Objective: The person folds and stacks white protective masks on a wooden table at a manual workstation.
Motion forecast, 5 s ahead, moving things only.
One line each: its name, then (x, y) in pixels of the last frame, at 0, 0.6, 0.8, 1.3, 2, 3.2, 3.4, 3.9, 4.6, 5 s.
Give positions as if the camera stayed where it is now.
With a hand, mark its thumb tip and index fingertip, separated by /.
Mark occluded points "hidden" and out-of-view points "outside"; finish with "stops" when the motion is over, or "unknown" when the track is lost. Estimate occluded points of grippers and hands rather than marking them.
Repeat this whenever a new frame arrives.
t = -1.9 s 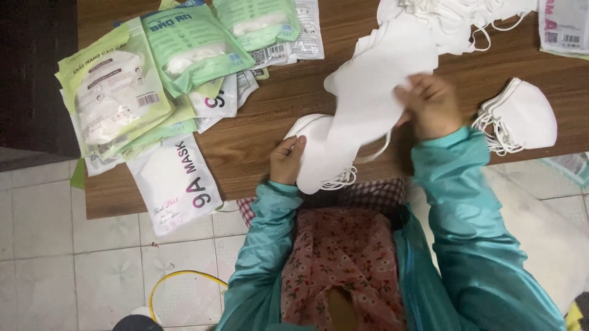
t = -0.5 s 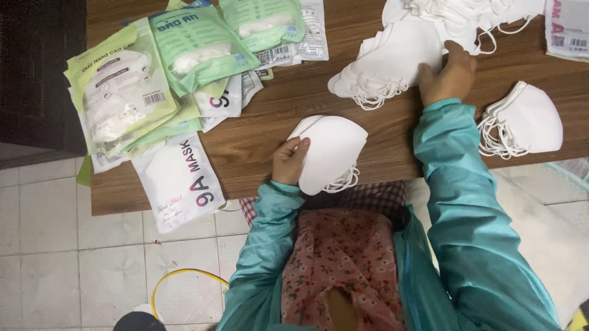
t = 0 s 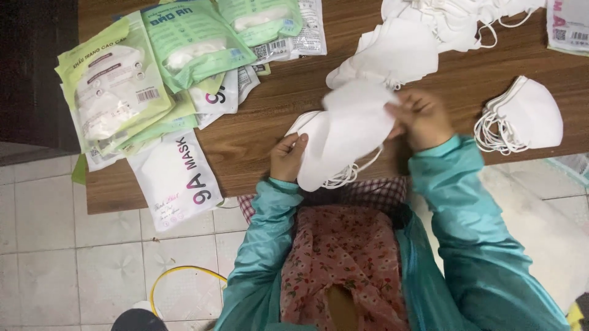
stack of white masks: (315, 152) (328, 150) (329, 149) (328, 149) (327, 149) (328, 152) (330, 152) (328, 151) (305, 127) (337, 151)
white folded mask: (355, 124) (330, 149) hidden hidden hidden hidden hidden hidden hidden hidden
white folded mask: hidden (404, 51) (404, 51) (400, 49) (408, 45) (331, 152) hidden hidden hidden hidden
white folded mask: hidden hidden hidden hidden hidden (401, 51) (401, 51) (396, 51) (362, 106) (339, 149)
left hand: (300, 138)/(303, 136) (301, 138)/(303, 136) (301, 138)/(302, 136) (304, 139)/(303, 136) (304, 139)/(302, 137) (301, 139)/(304, 139) (302, 140)/(302, 138) (305, 140)/(302, 137) (287, 113)/(287, 112) (301, 139)/(308, 136)
right hand: (390, 103)/(395, 99) (358, 132)/(359, 127) (389, 95)/(393, 93) (417, 62)/(440, 34) (448, 49)/(450, 42) (355, 128)/(353, 128) (367, 112)/(363, 114) (413, 65)/(438, 34) (396, 94)/(399, 89) (367, 125)/(366, 121)

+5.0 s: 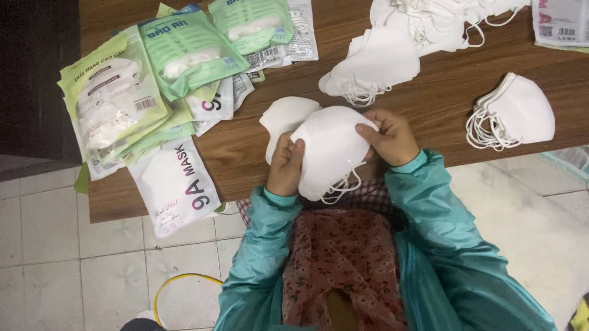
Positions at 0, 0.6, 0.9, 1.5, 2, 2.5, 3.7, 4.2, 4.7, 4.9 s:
stack of white masks: (331, 152) (343, 159) (353, 157) (319, 145) (320, 145) (309, 147) (322, 149) (324, 146) (319, 153) (327, 150)
white folded mask: (387, 57) (387, 57) (387, 57) (386, 55) (376, 51) (347, 120) hidden hidden hidden hidden
white folded mask: hidden hidden hidden hidden hidden hidden (366, 54) (380, 56) (346, 134) (336, 143)
left hand: (296, 141)/(303, 138) (309, 145)/(318, 137) (330, 149)/(313, 122) (307, 143)/(309, 127) (307, 145)/(310, 130) (292, 132)/(305, 126) (304, 138)/(308, 135) stops
right hand: (359, 125)/(359, 121) (367, 137)/(370, 131) (372, 136)/(375, 133) (400, 69)/(422, 52) (408, 53)/(413, 47) (377, 90)/(375, 86) (387, 56)/(390, 23) (413, 29)/(412, 23) (381, 100)/(377, 99) (366, 112)/(363, 110)

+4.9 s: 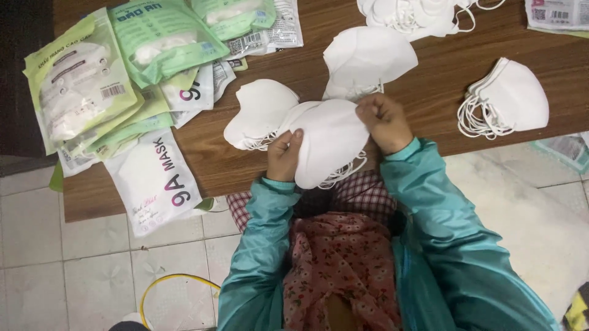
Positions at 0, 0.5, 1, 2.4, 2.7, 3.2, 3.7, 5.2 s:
white folded mask: hidden hidden hidden (355, 62) (354, 60) (375, 46) (327, 146) hidden
white folded mask: hidden hidden hidden hidden hidden hidden (352, 62) (376, 77)
left hand: (295, 133)/(303, 134) (297, 133)/(303, 131) (300, 135)/(305, 143) (301, 136)/(306, 135) (299, 136)/(305, 134) (306, 140)/(293, 118) (293, 137)/(303, 134) (300, 138)/(303, 139)
right hand: (361, 107)/(358, 105) (367, 83)/(370, 80) (389, 66)/(414, 32) (369, 62)/(394, 41) (370, 65)/(390, 45) (403, 40)/(408, 30) (343, 122)/(348, 115) (377, 93)/(399, 44)

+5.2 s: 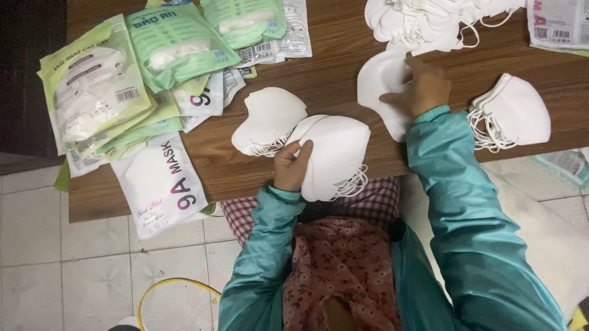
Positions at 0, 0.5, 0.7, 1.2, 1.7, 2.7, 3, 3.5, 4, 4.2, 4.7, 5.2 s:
stack of white masks: (333, 156) (332, 156) (328, 159) (330, 169) (327, 163) (337, 153) (337, 153) (335, 153) (335, 153) (335, 154) (328, 157) (335, 150)
white folded mask: (385, 87) (392, 96) (344, 134) (339, 147) (350, 135) hidden hidden hidden hidden hidden hidden hidden
white folded mask: hidden hidden (393, 86) (393, 86) (393, 86) (389, 92) (390, 92) (381, 111) (378, 110) (383, 104) (355, 133) (341, 145)
right hand: (385, 102)/(407, 56) (391, 94)/(400, 94) (357, 135)/(369, 124) (337, 126)/(341, 100) (377, 102)/(383, 100) (396, 104)/(418, 85) (400, 105)/(409, 94) (403, 105)/(414, 98) (397, 109)/(408, 101) (409, 96)/(415, 92) (381, 131)/(388, 128) (367, 133)/(377, 137)

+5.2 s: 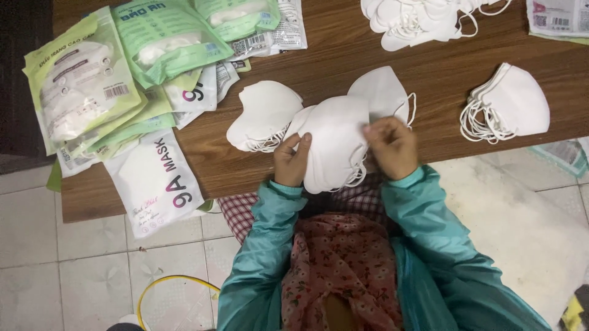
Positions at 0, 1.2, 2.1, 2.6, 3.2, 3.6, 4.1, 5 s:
stack of white masks: (331, 145) (334, 145) (335, 146) (265, 142) (278, 171) (242, 176) (278, 170) (313, 140)
small stack of white masks: (264, 114) (264, 114) (264, 114) (264, 114) (264, 114) (267, 95) (362, 55) hidden
pile of white masks: hidden hidden hidden (344, 132) (403, 53) stops
white folded mask: (381, 94) (398, 93) (342, 142) hidden hidden hidden hidden hidden
left hand: (305, 137)/(310, 134) (311, 135)/(315, 138) (317, 144)/(314, 140) (248, 152)/(227, 147) (255, 182)/(223, 170) (219, 194)/(214, 180) (255, 177)/(255, 162) (291, 138)/(293, 125)
right hand: (364, 127)/(374, 131) (417, 100)/(428, 89) (378, 124)/(386, 111) (325, 171)/(329, 148) (309, 125)/(298, 105) (269, 118)/(255, 97) (384, 77)/(363, 54) (382, 72)/(409, 13)

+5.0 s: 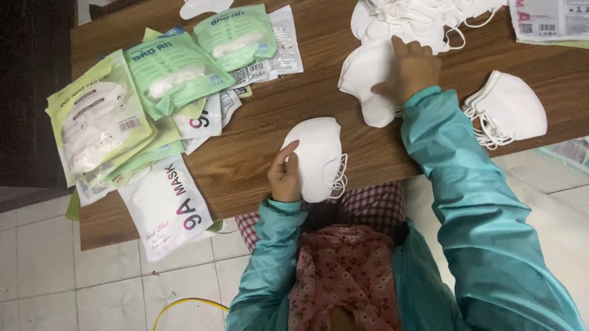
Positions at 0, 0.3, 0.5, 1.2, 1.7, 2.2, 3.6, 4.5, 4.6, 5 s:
white folded mask: (370, 78) (369, 78) (368, 79) (344, 123) (318, 160) hidden hidden hidden hidden hidden
right hand: (377, 90)/(398, 35) (377, 91)/(397, 36) (377, 86)/(395, 41) (365, 93)/(369, 81) (338, 121)/(339, 113) (375, 84)/(393, 39) (377, 83)/(390, 50) (400, 61)/(398, 46) (401, 60)/(400, 47) (415, 45)/(412, 43)

